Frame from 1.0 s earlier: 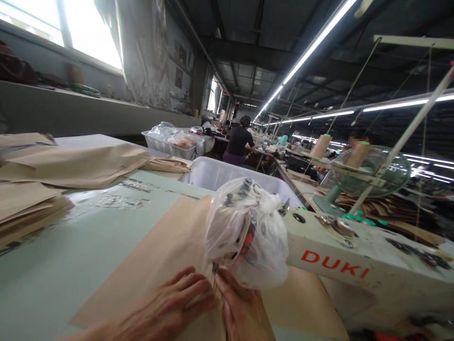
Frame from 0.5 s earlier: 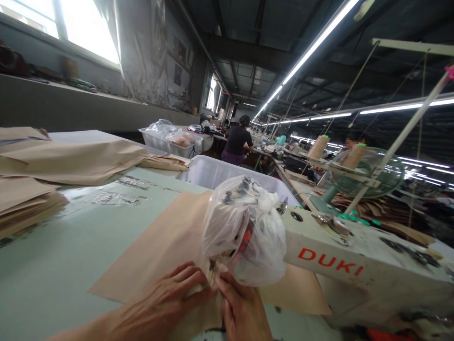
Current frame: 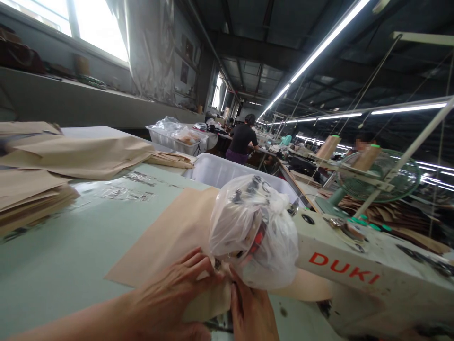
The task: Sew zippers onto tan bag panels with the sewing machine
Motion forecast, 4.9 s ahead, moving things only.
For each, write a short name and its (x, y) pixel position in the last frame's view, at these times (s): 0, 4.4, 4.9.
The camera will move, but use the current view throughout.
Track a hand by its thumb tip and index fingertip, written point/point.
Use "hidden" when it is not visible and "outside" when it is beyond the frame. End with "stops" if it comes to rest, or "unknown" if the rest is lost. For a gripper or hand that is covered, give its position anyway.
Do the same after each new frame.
tan bag panel with zipper: (195, 246) (268, 295) (271, 303)

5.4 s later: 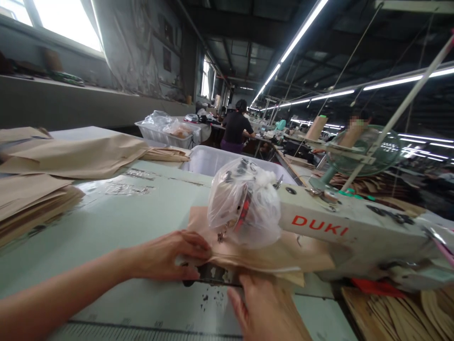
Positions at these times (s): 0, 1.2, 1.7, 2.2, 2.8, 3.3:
tan bag panel with zipper: (259, 254) (250, 248) (251, 252) (250, 251) (250, 245) (252, 245)
left hand: (199, 277)/(214, 262) (207, 283)/(222, 246) (210, 284)/(223, 246) (209, 284)/(225, 251) (204, 281)/(227, 249) (205, 277)/(225, 246)
right hand: (228, 282)/(233, 292) (338, 157)/(354, 180) unknown

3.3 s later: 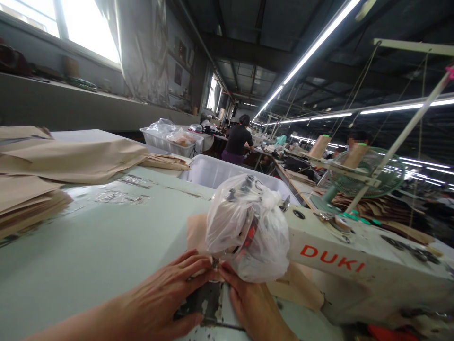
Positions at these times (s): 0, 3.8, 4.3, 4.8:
tan bag panel with zipper: (252, 275) hidden outside outside

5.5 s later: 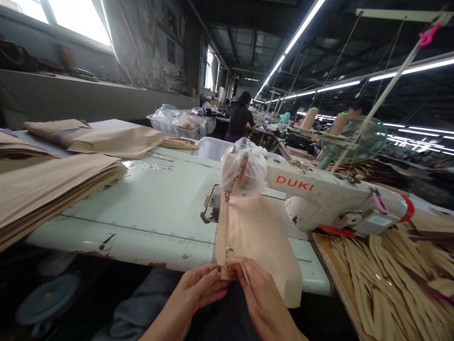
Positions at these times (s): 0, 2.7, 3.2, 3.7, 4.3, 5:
tan bag panel with zipper: (254, 242) (249, 213) (248, 212) (251, 212) (253, 219) (253, 217)
left hand: (223, 267)/(226, 269) (216, 224)/(231, 206) (217, 221)/(231, 205) (218, 231)/(232, 216) (214, 230)/(231, 217) (214, 230)/(231, 216)

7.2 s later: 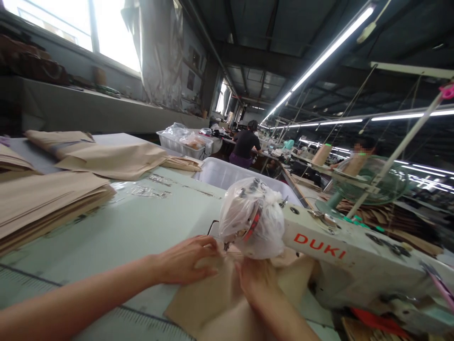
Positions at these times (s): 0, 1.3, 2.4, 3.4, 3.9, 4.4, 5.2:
tan bag panel with zipper: (238, 303) (251, 285) (236, 311) (251, 329) (193, 308) (185, 284) (188, 273)
left hand: (212, 276)/(224, 261) (207, 265)/(226, 260) (208, 268)/(232, 259) (198, 328)/(221, 285) (198, 264)/(218, 256) (198, 292)/(222, 268) (209, 305)/(229, 262)
right hand: (236, 258)/(234, 247) (217, 275)/(225, 254) (221, 273)/(226, 251) (218, 293)/(233, 267) (232, 301)/(234, 279) (230, 275)/(225, 259) (229, 272)/(226, 253)

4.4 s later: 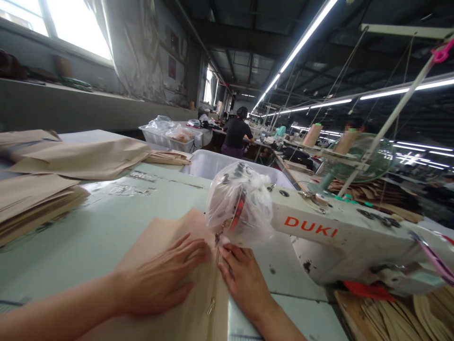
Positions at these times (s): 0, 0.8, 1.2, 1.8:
tan bag panel with zipper: (174, 279) (177, 268) stops
left hand: (189, 286)/(214, 259) (201, 298)/(220, 252) stops
right hand: (223, 264)/(218, 249) (222, 262)/(218, 242) stops

